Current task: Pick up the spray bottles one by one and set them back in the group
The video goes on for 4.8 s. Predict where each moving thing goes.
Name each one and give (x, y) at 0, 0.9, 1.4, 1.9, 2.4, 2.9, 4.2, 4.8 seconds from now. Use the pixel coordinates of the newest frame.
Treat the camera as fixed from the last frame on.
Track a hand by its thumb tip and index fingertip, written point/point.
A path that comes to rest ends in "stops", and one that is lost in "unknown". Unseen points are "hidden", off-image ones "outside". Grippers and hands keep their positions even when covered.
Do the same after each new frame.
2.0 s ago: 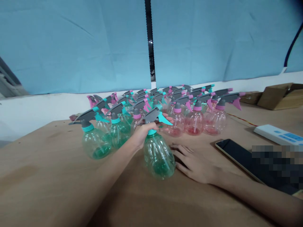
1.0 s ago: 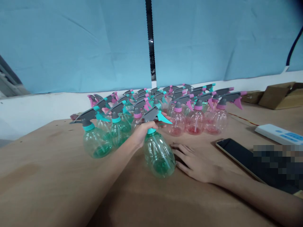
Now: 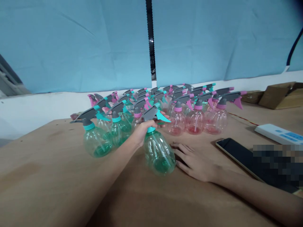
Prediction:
green spray bottle: (158, 146) (157, 148) (160, 146) (159, 127) (160, 123) stops
left hand: (158, 125)/(168, 113) (159, 126)/(169, 118) (169, 132)/(168, 127) (163, 133)/(154, 117) (166, 137)/(166, 123) (166, 139)/(166, 123) (165, 171)/(170, 155) (165, 171)/(170, 154)

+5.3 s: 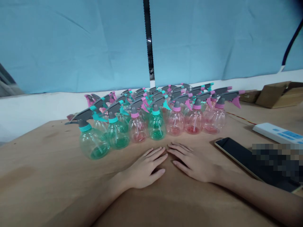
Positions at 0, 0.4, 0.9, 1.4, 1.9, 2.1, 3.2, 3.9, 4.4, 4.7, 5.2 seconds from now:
pink spray bottle: (176, 119) (176, 119) (175, 119) (170, 133) (153, 143) (152, 146) (155, 147) stops
left hand: (165, 172)/(170, 155) (168, 148)/(171, 142) (183, 100)/(185, 94) (179, 110)/(184, 104) (160, 125)/(156, 115) (160, 132)/(158, 125) (155, 126)/(161, 115) (155, 128)/(163, 123) (157, 130)/(166, 116) (156, 130)/(165, 118) (158, 130)/(167, 121)
right hand: (174, 163)/(166, 151) (174, 163)/(167, 152) (175, 162)/(167, 152) (185, 163)/(174, 163) (174, 164)/(166, 151) (174, 165)/(166, 151) (174, 164)/(166, 154) stops

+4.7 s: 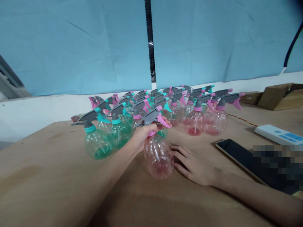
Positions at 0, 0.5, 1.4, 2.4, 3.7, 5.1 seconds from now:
pink spray bottle: (157, 150) (157, 150) (157, 148) (172, 141) (177, 120) (177, 120)
left hand: (158, 131)/(167, 119) (160, 131)/(168, 122) (158, 129)/(164, 119) (178, 140)/(174, 128) (179, 158)/(176, 146) (165, 167)/(167, 153)
right hand: (176, 164)/(168, 155) (175, 165)/(168, 156) (175, 165)/(168, 156) (183, 151)/(180, 134) (182, 148)/(179, 133) (176, 163)/(168, 153)

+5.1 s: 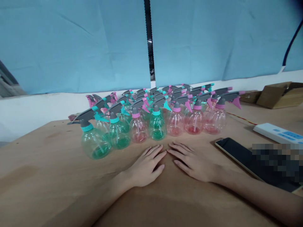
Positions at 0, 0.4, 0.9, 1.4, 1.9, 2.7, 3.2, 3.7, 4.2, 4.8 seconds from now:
darker pink spray bottle: (195, 117) (195, 117) (195, 117) (195, 117) (195, 117) (195, 117) (195, 117) (199, 118) (191, 131) (160, 138)
right hand: (175, 162)/(168, 152) (175, 162)/(167, 152) (175, 162)/(167, 152) (175, 162)/(167, 151) (175, 161)/(167, 151) (176, 161)/(168, 152) (176, 161)/(167, 152) (175, 161)/(167, 152) (176, 182)/(163, 171) (176, 168)/(169, 169)

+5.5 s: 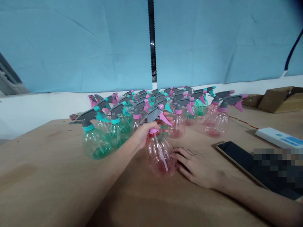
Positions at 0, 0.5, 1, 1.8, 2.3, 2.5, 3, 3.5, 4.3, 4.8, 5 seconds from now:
darker pink spray bottle: (160, 148) (161, 149) (160, 146) (159, 147) (159, 146) (159, 146) (160, 148) (161, 148) (196, 139) (199, 123) (197, 121)
left hand: (161, 128)/(172, 116) (162, 129)/(170, 118) (162, 128)/(171, 115) (160, 129)/(167, 121) (160, 129)/(167, 113) (160, 129)/(167, 113) (162, 129)/(167, 125) (163, 129)/(171, 115) (176, 169)/(174, 141) (169, 172)/(173, 157) (169, 172)/(173, 160)
right hand: (178, 165)/(170, 160) (178, 165)/(170, 160) (178, 165)/(170, 160) (178, 165)/(171, 160) (178, 165)/(170, 161) (178, 165)/(170, 160) (178, 165)/(170, 160) (178, 164)/(169, 155) (190, 150)/(196, 125) (193, 127)/(202, 116) (193, 126)/(202, 115)

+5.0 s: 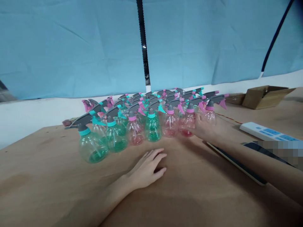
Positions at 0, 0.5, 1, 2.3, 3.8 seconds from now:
left hand: (165, 169)/(168, 157) (164, 167)/(161, 152) (161, 167)/(159, 150) unknown
right hand: (185, 125)/(193, 115) (174, 156)/(172, 138) (167, 170)/(158, 156) stops

